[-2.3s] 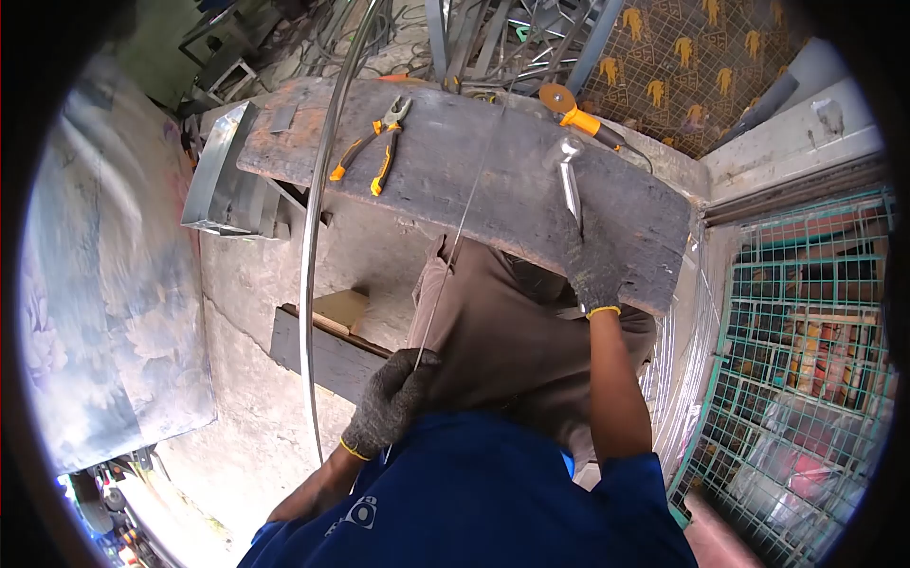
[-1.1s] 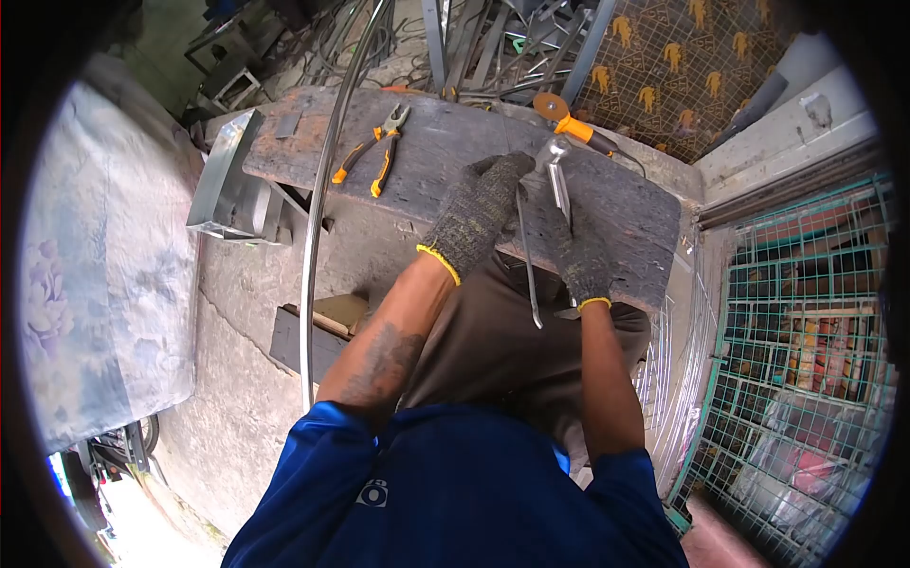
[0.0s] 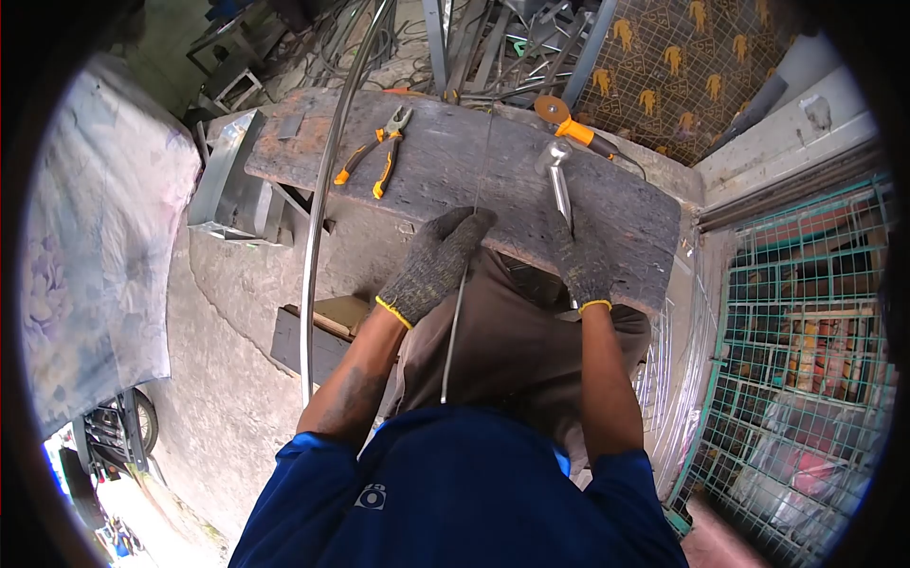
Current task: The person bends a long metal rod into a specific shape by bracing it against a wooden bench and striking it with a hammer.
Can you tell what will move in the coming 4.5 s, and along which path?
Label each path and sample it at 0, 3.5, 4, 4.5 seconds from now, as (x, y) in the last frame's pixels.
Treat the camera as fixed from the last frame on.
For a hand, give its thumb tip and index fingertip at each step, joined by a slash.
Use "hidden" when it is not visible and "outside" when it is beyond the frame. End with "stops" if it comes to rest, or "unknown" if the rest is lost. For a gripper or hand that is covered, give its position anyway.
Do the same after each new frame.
thin bent metal rod: (473, 220) hidden hidden (443, 235)
steel T-shaped hammer: (564, 206) (495, 210) (505, 189) (525, 180)
right hand: (560, 220)/(573, 210) (499, 230)/(510, 211) (504, 213)/(517, 196) (518, 196)/(535, 186)

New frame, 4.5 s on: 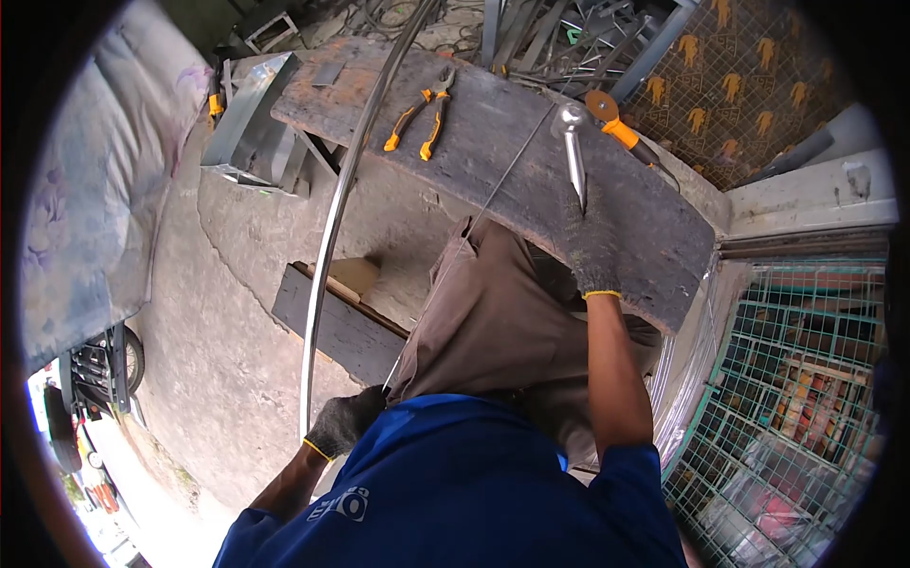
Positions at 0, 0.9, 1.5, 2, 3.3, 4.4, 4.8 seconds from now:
thin bent metal rod: (479, 216) (539, 181) (556, 183) (520, 189) (530, 187) (530, 191) (515, 205)
steel T-shaped hammer: (579, 177) (589, 191) (590, 186) (589, 186) (584, 184) (585, 186) (592, 191)
left hand: (387, 413)/(388, 390) (563, 138)/(581, 143) (578, 136)/(596, 144) (532, 181)/(543, 186) (452, 326)/(465, 276) (490, 246)/(489, 247) (417, 330)/(420, 332)
right hand: (570, 193)/(586, 185) (582, 202)/(595, 194) (582, 201)/(596, 196) (583, 202)/(598, 195) (584, 205)/(599, 197) (583, 204)/(597, 195) (590, 204)/(602, 199)

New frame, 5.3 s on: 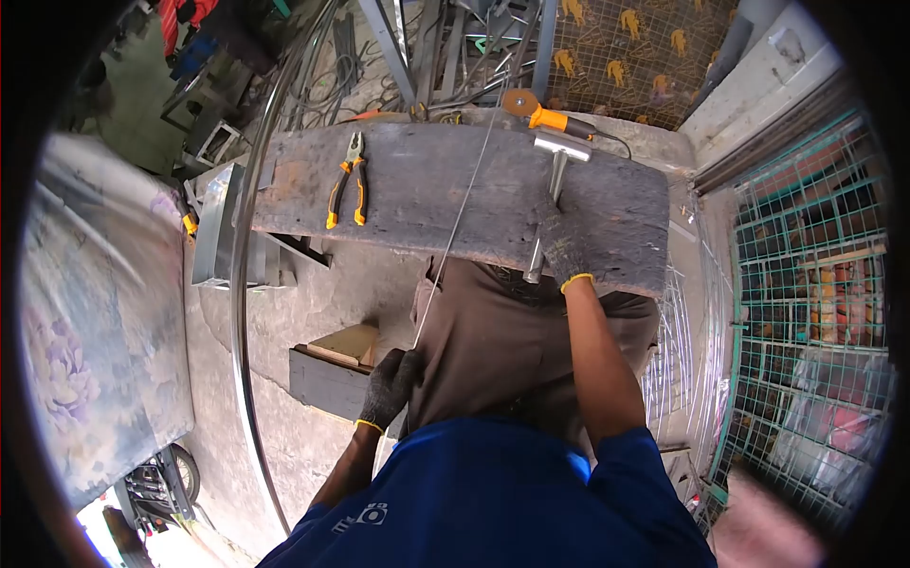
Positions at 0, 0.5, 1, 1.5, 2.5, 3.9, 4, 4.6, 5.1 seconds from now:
thin bent metal rod: (462, 213) (464, 222) (464, 222) (417, 221) (403, 204) (567, 220) (571, 223) (578, 237) (601, 237)
orange and black pliers: (351, 173) (351, 173) (351, 173) (351, 173) (426, 195) (720, 266) (714, 273) (759, 248) (792, 224)
left hand: (414, 360)/(418, 371) (390, 397)/(395, 411) (385, 421)/(389, 437) (384, 324)/(394, 320) (403, 232)/(411, 231) (564, 238)/(570, 235) (563, 238)/(575, 240) (564, 272)/(580, 252) (585, 267)/(606, 245)
right hand: (538, 196)/(537, 199) (538, 204)/(556, 193) (477, 206)/(456, 200) (441, 248)/(438, 233) (426, 246)/(447, 201) (702, 338)/(717, 316) (704, 342)/(718, 318) (766, 310)/(786, 286) (805, 296)/(819, 263)

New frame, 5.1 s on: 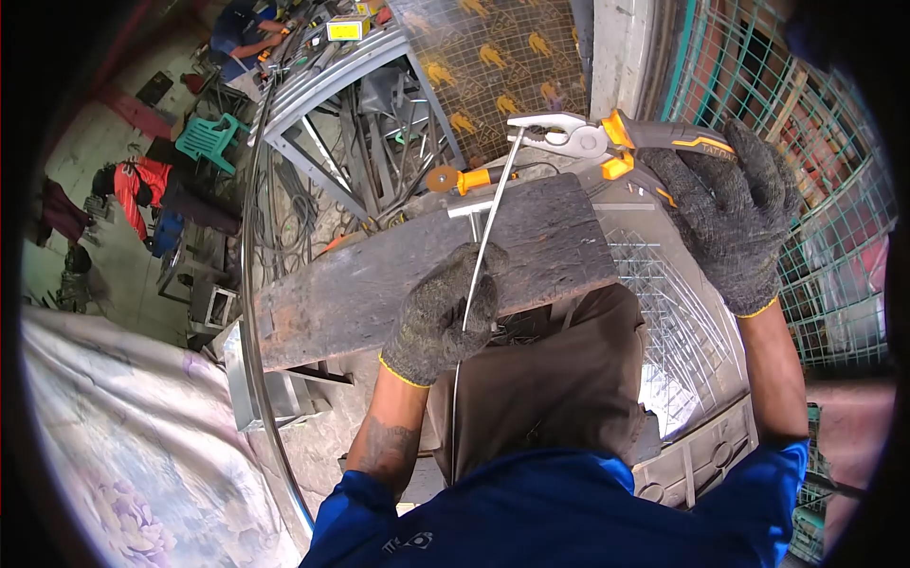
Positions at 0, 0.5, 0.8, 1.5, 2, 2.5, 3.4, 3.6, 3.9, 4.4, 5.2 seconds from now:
orange and black pliers: (620, 146) (619, 146) (620, 142) (621, 129) (602, 142) (585, 155) (602, 163) (613, 161) (607, 158) (597, 167) (606, 184)
left hand: (474, 298)/(486, 273) (482, 297)/(487, 266) (485, 292)/(492, 260) (467, 254)/(493, 234) (486, 201)/(491, 166) (498, 178)/(498, 125) (516, 171)/(511, 126) (536, 178)/(526, 125) (526, 181)/(524, 134) (504, 207)/(521, 163) (517, 174)/(521, 151)
right hand: (686, 193)/(660, 155) (687, 190)/(664, 154) (689, 187)/(664, 154) (693, 174)/(680, 146) (674, 182)/(661, 153) (653, 192)/(632, 166) (661, 198)/(656, 171) (666, 193)/(660, 148) (672, 194)/(660, 131) (651, 210)/(641, 137) (647, 215)/(653, 163)

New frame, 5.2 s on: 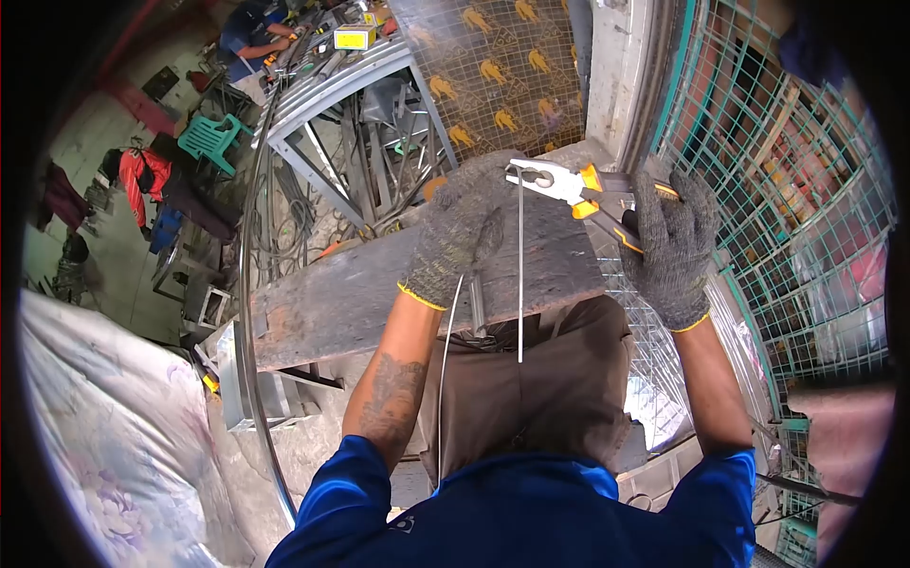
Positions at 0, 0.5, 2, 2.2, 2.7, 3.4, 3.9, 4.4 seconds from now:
thin bent metal rod: (462, 277) (462, 268) (472, 274) (481, 279) (475, 279) (481, 275) (486, 266) (493, 258)
orange and black pliers: (590, 195) (581, 206) (590, 198) (601, 196) (601, 189) (602, 188) (618, 181) (625, 171)
left hand: (508, 184)/(513, 163) (495, 179)/(506, 160) (524, 175)/(531, 149) (542, 179)/(549, 148) (558, 189)/(527, 129) (556, 195)/(517, 156) (567, 181)/(537, 165) (574, 159)/(560, 143)
right hand: (630, 225)/(635, 175) (601, 235)/(621, 187) (606, 218)/(622, 177) (604, 210)/(631, 170) (609, 209)/(629, 165) (618, 225)/(627, 170) (642, 239)/(638, 165) (640, 240)/(633, 175)

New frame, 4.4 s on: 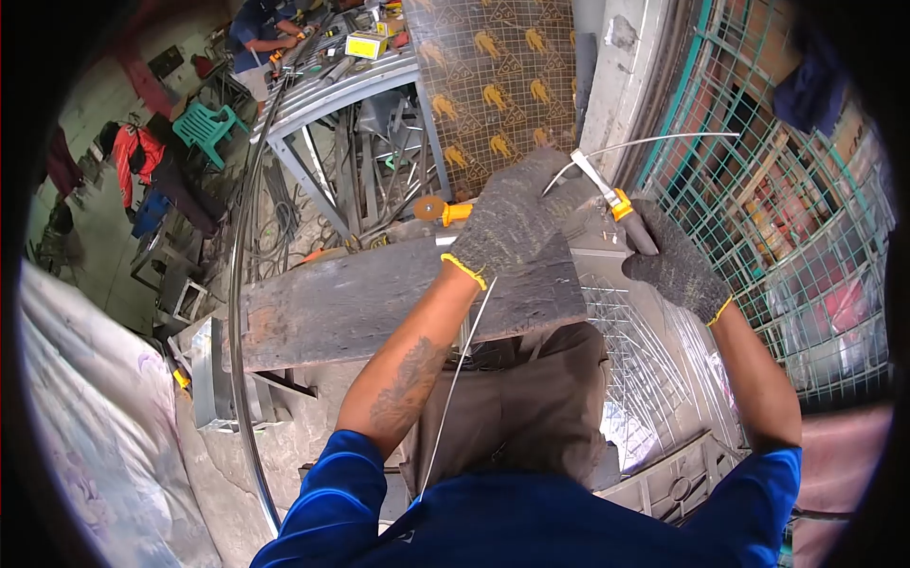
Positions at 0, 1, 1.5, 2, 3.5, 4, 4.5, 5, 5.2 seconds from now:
thin bent metal rod: (496, 278) (497, 288) (462, 369) (377, 372) (470, 423) (508, 420) (522, 362) (537, 380) (540, 383)
orange and black pliers: (621, 207) (576, 272) (551, 310) (539, 307) (544, 353) (553, 363) (565, 391) (581, 401) (585, 403)
left hand: (580, 194)/(567, 178) (519, 226)/(532, 226) (449, 415)/(455, 403) (383, 406)/(392, 402) (407, 452)/(410, 440) (521, 428)/(519, 406) (519, 385)/(521, 361) (530, 404)/(537, 385) (532, 405)/(539, 384)
right hand: (629, 271)/(627, 212) (574, 310)/(572, 292) (552, 340)/(549, 323) (539, 336)/(539, 328) (552, 381)/(545, 369) (562, 397)/(559, 368) (571, 418)/(564, 405) (587, 433)/(584, 414) (591, 436)/(586, 415)

